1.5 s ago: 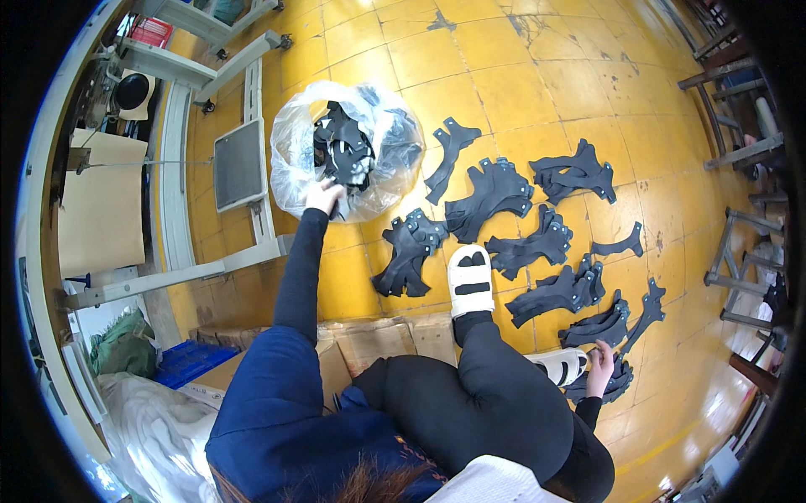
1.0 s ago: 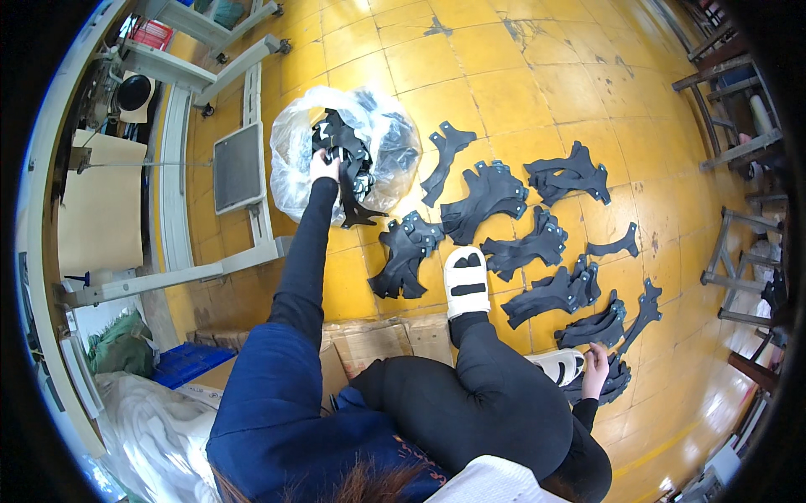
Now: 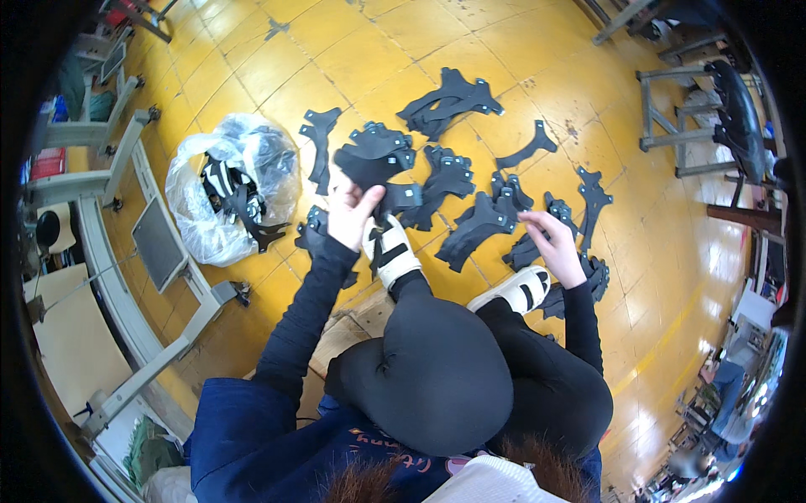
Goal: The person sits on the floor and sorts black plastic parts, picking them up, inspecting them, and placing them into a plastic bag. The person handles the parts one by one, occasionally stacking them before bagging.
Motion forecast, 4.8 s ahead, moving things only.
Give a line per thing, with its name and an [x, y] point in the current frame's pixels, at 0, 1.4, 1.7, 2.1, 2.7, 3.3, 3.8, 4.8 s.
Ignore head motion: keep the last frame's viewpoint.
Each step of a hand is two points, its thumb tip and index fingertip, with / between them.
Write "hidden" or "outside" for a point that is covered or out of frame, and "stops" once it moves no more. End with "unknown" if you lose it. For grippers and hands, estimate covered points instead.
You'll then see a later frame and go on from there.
black Y-shaped piece: [366, 165] [481, 218] [483, 216] [490, 228] [513, 227] [599, 244] [493, 218] [508, 211]
small banded bundle of black tabs: [398, 199] [485, 250] [444, 256] [446, 260] [463, 248] [440, 254] [461, 242] [479, 238]
left hand: [380, 189]/[369, 185] [472, 245]/[479, 223] [455, 212]/[470, 224] [462, 231]/[466, 229] [479, 234]/[483, 238] [452, 249]/[463, 227] [477, 252]/[485, 220] [488, 265]/[490, 210]
right hand: [531, 227]/[524, 218] [504, 237]/[500, 222] [508, 235]/[507, 220] [511, 239]/[497, 235] [541, 232]/[537, 227] [599, 255]/[600, 247] [514, 235]/[519, 220] [493, 254]/[492, 246]

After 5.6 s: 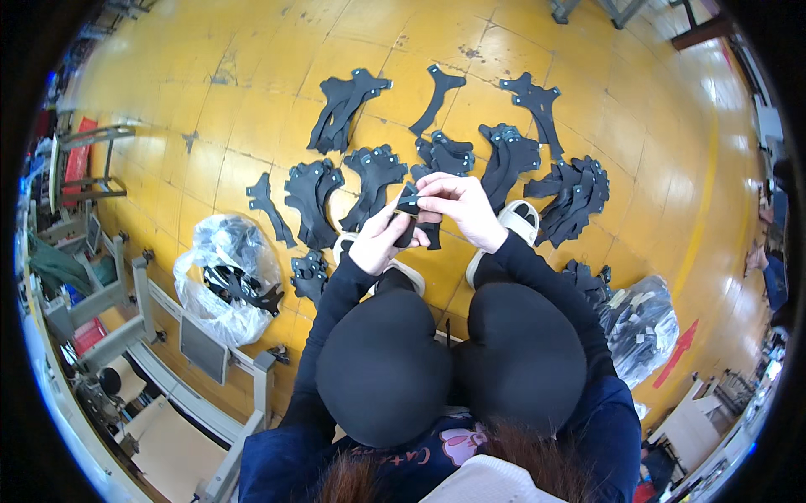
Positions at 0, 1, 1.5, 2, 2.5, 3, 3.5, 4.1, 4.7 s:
small banded bundle of black tabs: [407, 214] [517, 215] [608, 273] [606, 269] hidden hidden hidden hidden hidden
black Y-shaped piece with white backing: hidden hidden hidden hidden hidden hidden hidden [229, 298] [477, 307]
thick bundle of black Y-shaped pieces: hidden hidden hidden hidden [216, 300] [216, 300] [216, 300] [241, 280] [246, 275]
left hand: [405, 214]/[419, 198] [402, 217]/[409, 206] [373, 224]/[383, 210] [365, 224]/[376, 210] [318, 241]/[307, 230] [283, 258]/[261, 278] [265, 293]/[265, 293] [217, 294]/[221, 285] [441, 313]/[449, 160]
right hand: [425, 200]/[419, 199] [533, 214]/[528, 209] [606, 280]/[614, 277] [603, 271]/[609, 264] [620, 259]/[631, 255] [609, 219]/[617, 209] [592, 209]/[598, 198] [597, 183]/[599, 169] [506, 293]/[514, 318]

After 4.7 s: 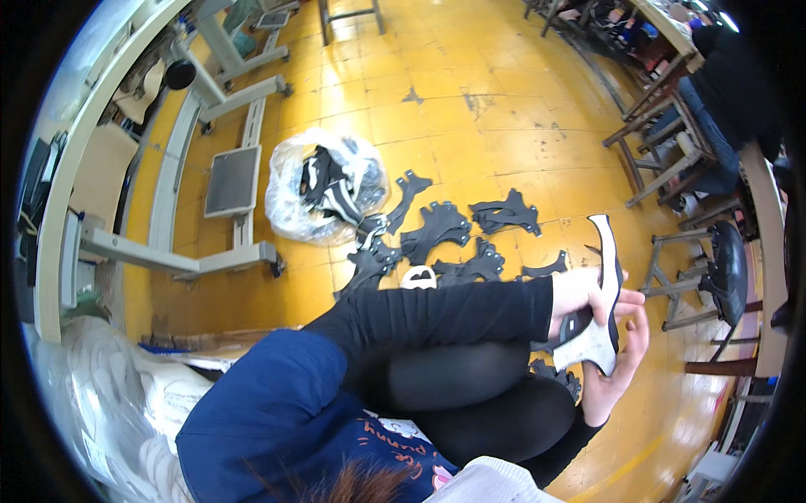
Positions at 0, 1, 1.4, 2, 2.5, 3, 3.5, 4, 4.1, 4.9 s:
black Y-shaped piece with white backing: [594, 337] [611, 313] [586, 247] [601, 269] [539, 365] [544, 378] [578, 347] [547, 332] [549, 333] [515, 294]
black Y-shaped piece with teal tip: [567, 329] [629, 328] [627, 335] [595, 339] [597, 346] [598, 351] [599, 356] [569, 342] [573, 341] [516, 299]
left hand: [596, 323]/[627, 287] [594, 316]/[610, 280] [577, 263]/[602, 259] [591, 259]/[598, 274] [538, 381]/[545, 372] [539, 375]/[558, 371] [544, 349]/[549, 344] [523, 335]/[523, 341] [522, 342]/[515, 348] [517, 316]/[514, 320]
right hand: [588, 351]/[630, 328] [622, 337]/[624, 322] [639, 350]/[643, 336] [597, 353]/[603, 341] [566, 386]/[571, 376] [554, 388]/[559, 368] [614, 362]/[621, 358] [590, 343]/[593, 335] [591, 339]/[596, 329] [520, 321]/[521, 304]

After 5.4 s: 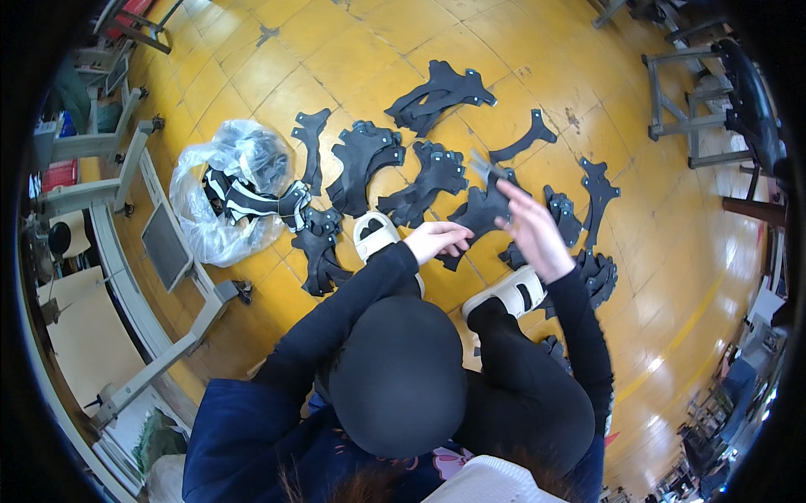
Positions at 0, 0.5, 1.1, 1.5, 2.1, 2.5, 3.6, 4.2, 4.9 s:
black Y-shaped piece with white backing: [499, 196] [574, 145] [537, 150] [433, 241] [325, 259] [324, 254] hidden hidden hidden
black Y-shaped piece with teal tip: [502, 199] [580, 146] [544, 149] [441, 235] [330, 257] [328, 252] hidden hidden hidden
thick bundle of black Y-shaped pieces: [258, 202] [258, 202] [258, 202] [258, 202] [258, 202] [262, 201] [698, 450] [692, 403] [693, 335]
yellow rubber band: hidden hidden [279, 206] [279, 206] [279, 206] [307, 214] [657, 321] [655, 416] [670, 399]
left hand: [462, 232]/[470, 235] [421, 259]/[420, 257] [426, 258]/[424, 255] [433, 204]/[444, 200] [322, 262]/[316, 258] [283, 212]/[285, 195] [614, 372]/[662, 318] [625, 327]/[689, 281] [619, 268]/[681, 207]
right hand: [515, 203]/[502, 185] [580, 145]/[572, 137] [548, 159]/[539, 147] [450, 276]/[438, 269] [471, 277]/[465, 275] [466, 267]/[460, 264] [681, 416]/[699, 414] [660, 453]/[648, 439] [669, 417]/[668, 411]

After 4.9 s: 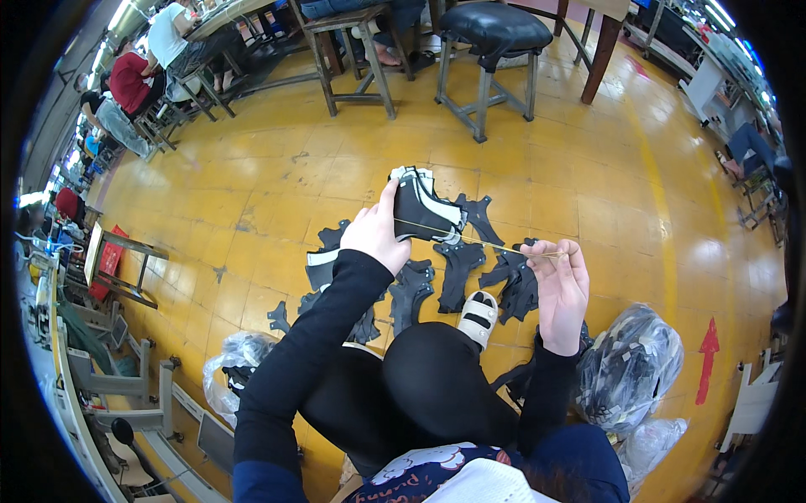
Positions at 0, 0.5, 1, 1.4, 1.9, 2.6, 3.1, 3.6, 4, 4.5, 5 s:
thick bundle of black Y-shaped pieces: [423, 211] [467, 301] [393, 239] [402, 238] [410, 255] [385, 227] [394, 242] [399, 235] [408, 240] stops
yellow rubber band: [485, 244] [529, 279] [583, 277] hidden hidden hidden hidden hidden hidden hidden hidden
left hand: [401, 239]/[391, 183] [440, 324]/[476, 278] [396, 217]/[405, 221] [401, 227]/[430, 225] [425, 259]/[441, 241] [376, 214]/[422, 213] [406, 236]/[438, 233] [401, 220]/[433, 228] [413, 229]/[444, 237] [411, 227]/[439, 241] [410, 224]/[438, 229]
right hand: [566, 251]/[557, 250] [575, 244]/[569, 243] [587, 271]/[580, 271] [555, 336]/[559, 332] [462, 247]/[464, 217] [438, 274]/[436, 268] [453, 237]/[454, 229] [445, 260]/[447, 251] [458, 246]/[461, 237] [451, 252]/[458, 251] [436, 288]/[451, 285]

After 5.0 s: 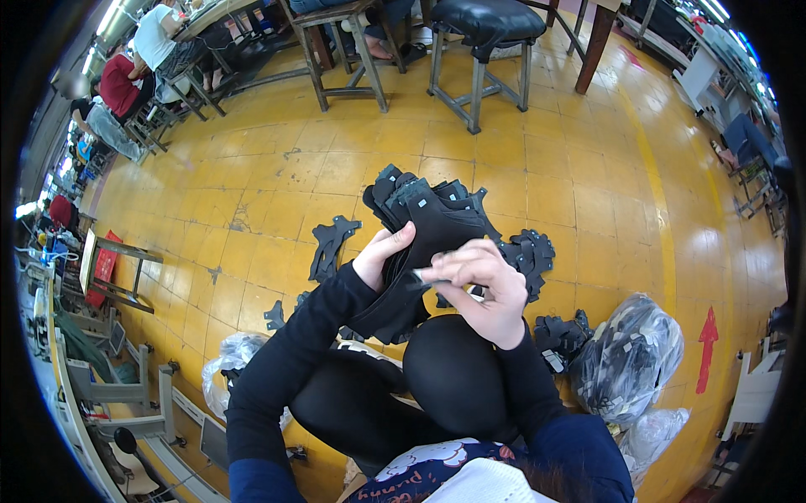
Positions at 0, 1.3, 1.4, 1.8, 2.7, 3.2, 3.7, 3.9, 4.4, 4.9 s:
thick bundle of black Y-shaped pieces: [413, 239] [268, 348] [274, 345] [392, 309] [406, 319] [411, 325] [393, 331] [388, 330] [366, 322] [370, 322]
black Y-shaped piece with white label: [409, 289] [434, 237] [425, 239] [387, 271] [419, 264] [433, 277] [420, 305] [410, 298] hidden hidden
left hand: [409, 219]/[437, 222] [259, 345]/[261, 329] [272, 348]/[272, 329] [385, 333]/[386, 300] [404, 339]/[404, 322] [407, 343]/[409, 329] [391, 349]/[384, 350] [387, 346]/[379, 346] [370, 320]/[382, 321] [373, 321]/[382, 317]
right hand: [438, 285]/[453, 282] [459, 225]/[451, 215] [446, 229]/[437, 222] [404, 263]/[391, 260] [433, 259]/[427, 252] [445, 270]/[440, 265] [438, 305]/[431, 303] [430, 294]/[422, 293] [390, 298]/[385, 293] [388, 312]/[384, 306]

